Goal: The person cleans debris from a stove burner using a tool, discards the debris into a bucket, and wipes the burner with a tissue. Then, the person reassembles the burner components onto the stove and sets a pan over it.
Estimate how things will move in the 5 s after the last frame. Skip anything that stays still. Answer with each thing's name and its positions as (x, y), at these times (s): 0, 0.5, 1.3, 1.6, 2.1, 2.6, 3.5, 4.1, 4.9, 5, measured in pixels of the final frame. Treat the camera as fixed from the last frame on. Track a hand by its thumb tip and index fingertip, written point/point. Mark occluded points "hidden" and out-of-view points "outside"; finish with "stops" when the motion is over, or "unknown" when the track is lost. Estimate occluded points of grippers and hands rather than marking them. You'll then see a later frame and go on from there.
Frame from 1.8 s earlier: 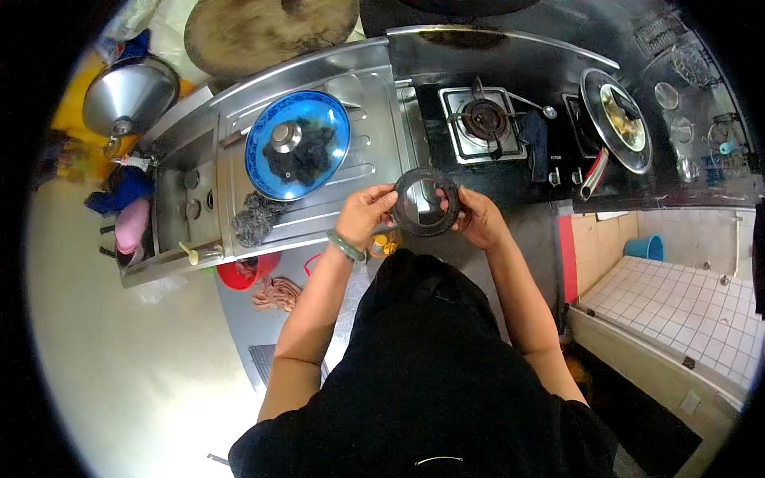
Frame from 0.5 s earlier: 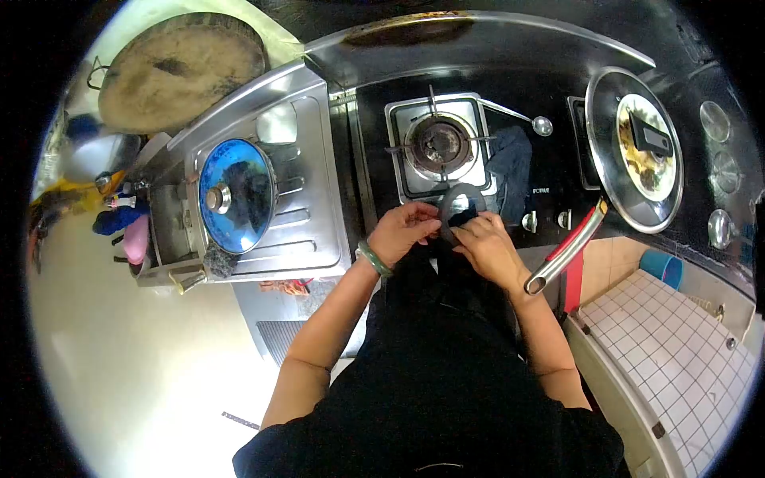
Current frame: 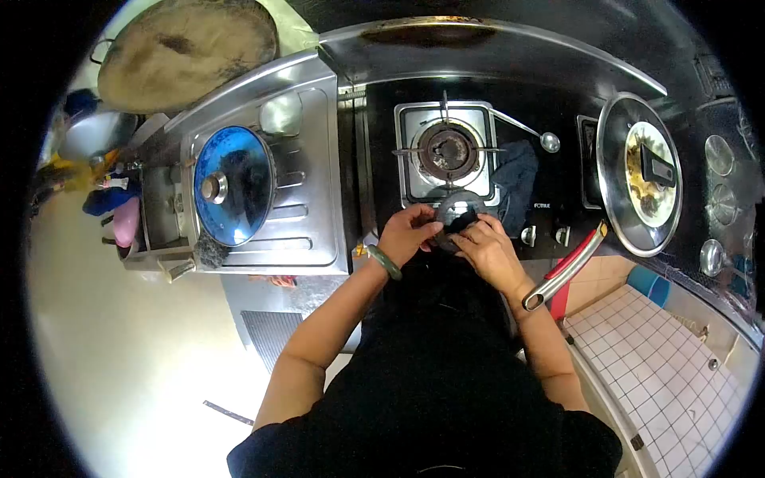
dark metal burner ring: (459, 216) (411, 198) (311, 235) (290, 251) (308, 232) (393, 210) (448, 150) stops
black square pan support grate: (447, 149) (448, 150) (403, 150) (344, 204) (329, 206) stops
left hand: (440, 224)/(436, 217) (382, 210)/(379, 204) (288, 257)/(286, 246) (266, 272)/(266, 262) (287, 255)/(289, 245) (374, 185)/(376, 176) (422, 141)/(418, 131) stops
right hand: (462, 254)/(455, 237) (462, 198)/(466, 191) (419, 208)/(430, 207) (360, 244)/(372, 237) (349, 235)/(359, 222) (426, 201)/(427, 202) (464, 169)/(460, 183) (469, 164)/(477, 173) (475, 163)/(482, 165) (475, 163)/(485, 159)

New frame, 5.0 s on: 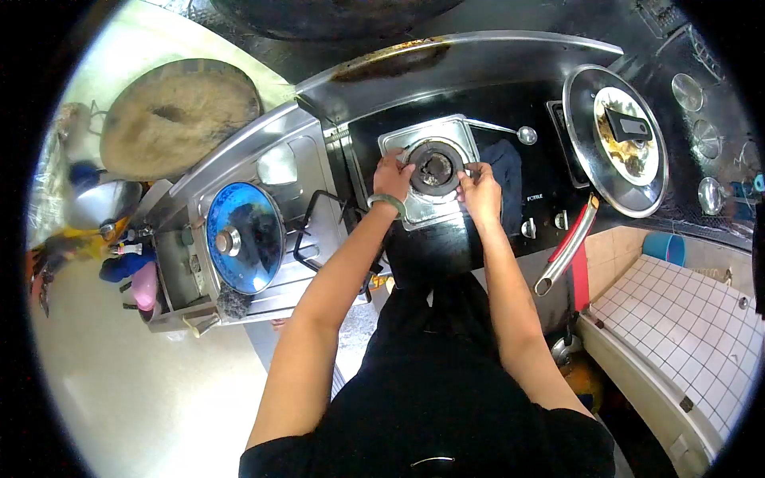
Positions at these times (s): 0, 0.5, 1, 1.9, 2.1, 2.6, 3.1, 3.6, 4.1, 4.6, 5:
dark metal burner ring: (435, 168) (436, 168) (436, 168) (437, 169) (434, 168) (434, 169) (433, 168) (420, 172) stops
left hand: (412, 165)/(401, 153) (432, 200)/(413, 146) (432, 200)/(411, 147) (445, 197)/(405, 160) (450, 195)/(405, 163) (450, 197)/(407, 162) (449, 195)/(401, 164) (432, 211)/(405, 190) (430, 277)/(412, 245) (413, 287)/(400, 264) (410, 289)/(399, 267)
right hand: (461, 173)/(470, 167) (446, 196)/(465, 160) (448, 196)/(465, 161) (457, 181)/(461, 151) (458, 166)/(457, 147) (450, 169)/(459, 147) (451, 173)/(458, 148) (412, 190)/(424, 141) (417, 188)/(411, 147) stops

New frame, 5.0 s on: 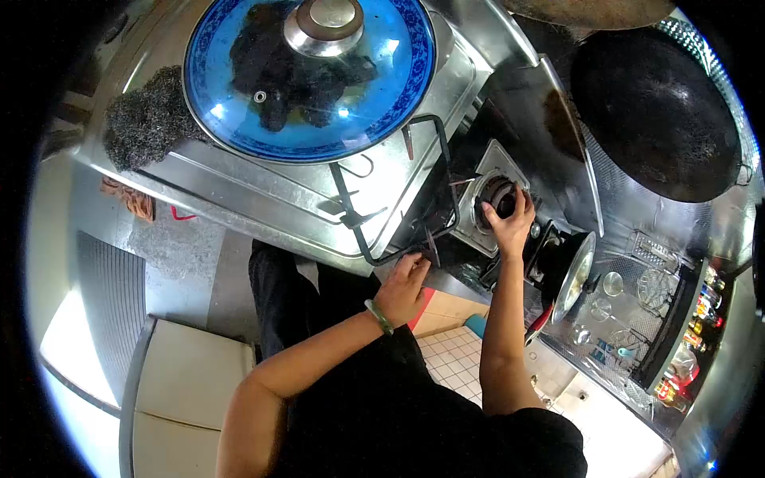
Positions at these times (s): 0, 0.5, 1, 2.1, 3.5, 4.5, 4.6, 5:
left hand: (421, 289)/(426, 260) (430, 297)/(433, 266) (430, 299)/(437, 262) (431, 301)/(434, 266) (437, 301)/(445, 262) (441, 309)/(450, 270) stops
right hand: (486, 206)/(518, 184) (488, 197)/(520, 182) (488, 194)/(525, 188) (489, 204)/(524, 184) (489, 199)/(528, 193) (487, 220)/(522, 183) stops

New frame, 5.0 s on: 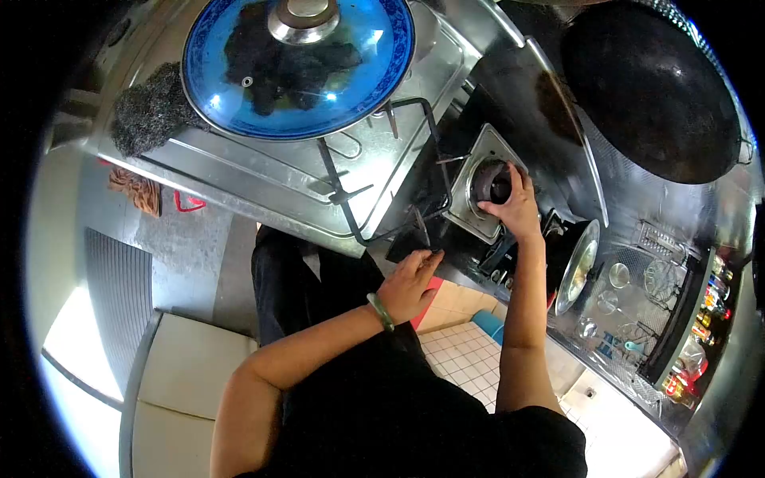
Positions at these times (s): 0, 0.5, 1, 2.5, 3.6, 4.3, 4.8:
left hand: (433, 291)/(439, 253) (431, 289)/(438, 250) (429, 288)/(435, 249) (487, 174)/(491, 157) stops
right hand: (486, 205)/(514, 163) (484, 201)/(517, 163) (482, 197)/(515, 164) (512, 206)/(515, 208) (502, 212)/(501, 205) (493, 211)/(502, 197) (495, 210)/(502, 195)

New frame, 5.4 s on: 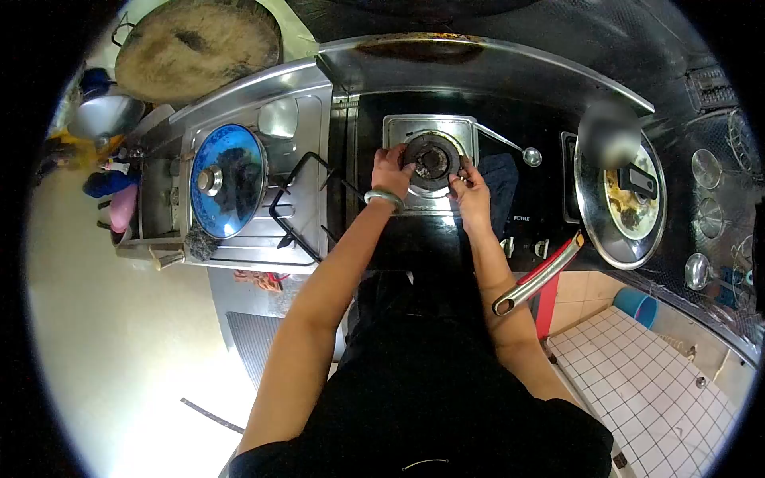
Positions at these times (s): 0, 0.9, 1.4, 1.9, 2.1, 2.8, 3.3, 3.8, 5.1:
dark metal burner ring: (430, 161) (433, 161) (433, 161) (432, 161) (432, 162) (418, 190) (418, 199) (414, 201) (429, 165)
left hand: (412, 167)/(399, 144) (434, 192)/(403, 142) (436, 191)/(403, 145) (437, 191)/(401, 146) (438, 192)/(402, 145) (385, 196)/(393, 182) (380, 203)/(382, 196) (377, 201)/(376, 195) (406, 171)/(398, 162)
right hand: (450, 177)/(460, 159) (447, 185)/(459, 160) (452, 180)/(460, 159) (453, 177)/(459, 158) (453, 178)/(461, 159) (449, 210)/(449, 208) (448, 216)/(447, 216) (446, 216)/(454, 210) (457, 171)/(459, 163)

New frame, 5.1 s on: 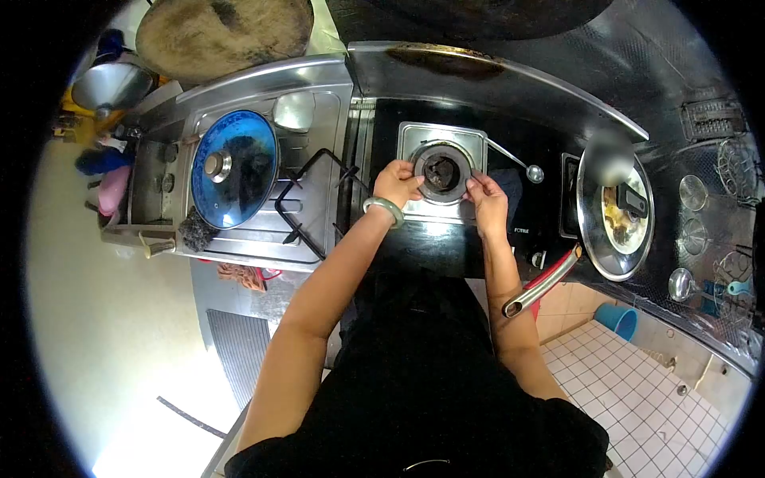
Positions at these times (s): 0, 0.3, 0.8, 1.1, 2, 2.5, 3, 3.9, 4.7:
dark metal burner ring: (442, 173) (447, 167) (442, 170) (442, 170) (442, 168) (435, 166) (434, 167) (447, 170) (466, 171)
left hand: (421, 177)/(413, 167) (420, 173)/(418, 165) (419, 182)/(412, 160) (420, 180)/(415, 157) (424, 187)/(414, 160) (400, 222)/(390, 183) (287, 305)/(278, 285) (290, 333)/(284, 317) (292, 322)/(285, 308)
right hand: (469, 181)/(470, 174) (473, 170)/(474, 164) (472, 172)/(472, 167) (471, 173)/(472, 167) (456, 174)/(468, 157) (419, 184)/(445, 146) (426, 184)/(440, 141) (424, 154)/(476, 145) (441, 153)/(490, 149)

